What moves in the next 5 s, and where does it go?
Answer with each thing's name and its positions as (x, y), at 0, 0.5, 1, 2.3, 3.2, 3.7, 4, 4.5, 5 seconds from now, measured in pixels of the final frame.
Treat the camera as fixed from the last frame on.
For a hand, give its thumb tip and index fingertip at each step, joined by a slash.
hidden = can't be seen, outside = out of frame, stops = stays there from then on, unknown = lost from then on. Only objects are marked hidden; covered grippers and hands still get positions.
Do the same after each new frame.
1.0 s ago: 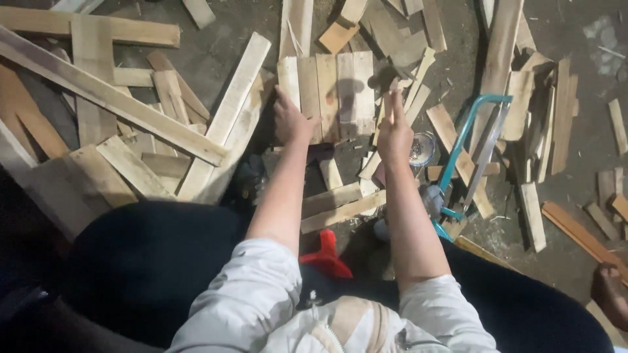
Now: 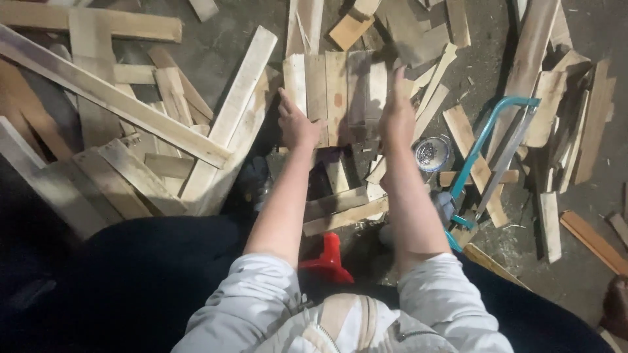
small slatted wooden crate: (335, 98) (337, 98) (337, 100) (334, 101) (340, 101) (332, 107) (328, 108) (324, 114) (323, 116)
claw hammer with wooden handle: (403, 57) (416, 63) (409, 62) (362, 198) (355, 208) stops
narrow pale wooden plank: (366, 7) (366, 7) (366, 7) (366, 7) (366, 7) (366, 7) (366, 7) outside (475, 12)
left hand: (324, 123)/(279, 92) (324, 122)/(279, 91) (322, 123)/(278, 91) (297, 117)/(286, 112) (287, 114)/(283, 118) (306, 101)/(270, 91) (303, 106)/(268, 96) (301, 109)/(264, 98) (302, 109)/(263, 101)
right hand: (394, 101)/(405, 71) (394, 104)/(411, 74) (396, 102)/(415, 69) (353, 225)/(366, 207) (453, 198)/(451, 195) (457, 136)/(463, 133) (408, 42)/(433, 28) (384, 17)/outside (456, 70)/(461, 56)

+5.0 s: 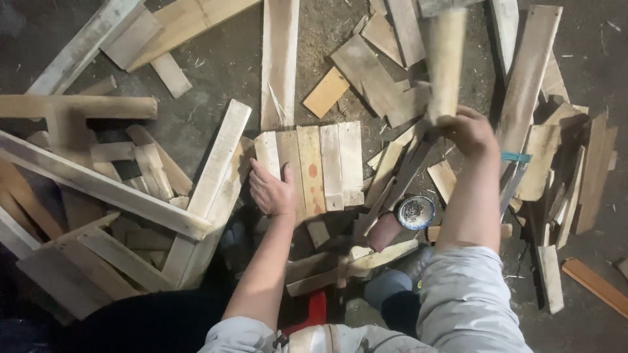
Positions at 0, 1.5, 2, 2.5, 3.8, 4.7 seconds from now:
small slatted wooden crate: (310, 170) (304, 172) (307, 175) (308, 162) (351, 179) (375, 191)
narrow pale wooden plank: (446, 64) (483, 79) stops
wide grey-brown wooden board: (368, 76) (307, 124) (302, 134) (365, 76) (400, 95) (400, 95)
left hand: (290, 165)/(252, 161) (287, 164)/(250, 160) (289, 162)/(250, 158) (287, 161)/(250, 158) (304, 204)/(299, 205) (377, 244)/(380, 223)
right hand: (431, 123)/(436, 109) (350, 148)/(336, 102) (340, 158)/(317, 113) (383, 111)/(415, 74) (411, 203)/(418, 191) (395, 239)/(379, 234)

